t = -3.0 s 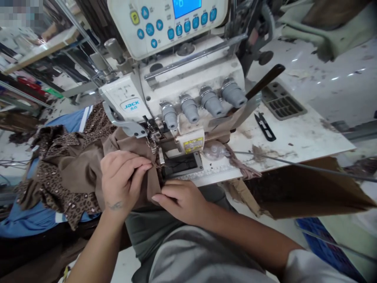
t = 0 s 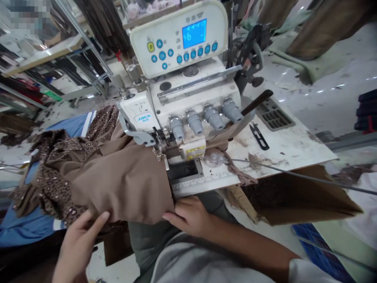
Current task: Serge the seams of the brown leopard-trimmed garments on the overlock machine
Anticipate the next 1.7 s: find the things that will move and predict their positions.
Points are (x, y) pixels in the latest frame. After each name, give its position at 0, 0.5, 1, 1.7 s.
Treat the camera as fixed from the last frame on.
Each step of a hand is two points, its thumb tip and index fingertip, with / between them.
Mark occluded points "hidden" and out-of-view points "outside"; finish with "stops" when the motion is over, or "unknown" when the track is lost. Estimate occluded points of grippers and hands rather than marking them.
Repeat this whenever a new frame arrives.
brown leopard-trimmed garment: (112, 178) (99, 175) (96, 166) (89, 174)
left hand: (104, 215)/(96, 212) (84, 203)/(84, 195) (143, 183)/(141, 162) (138, 119)/(146, 118)
right hand: (165, 216)/(177, 223) (158, 193)/(174, 203) (163, 209)/(173, 217) (158, 191)/(179, 203)

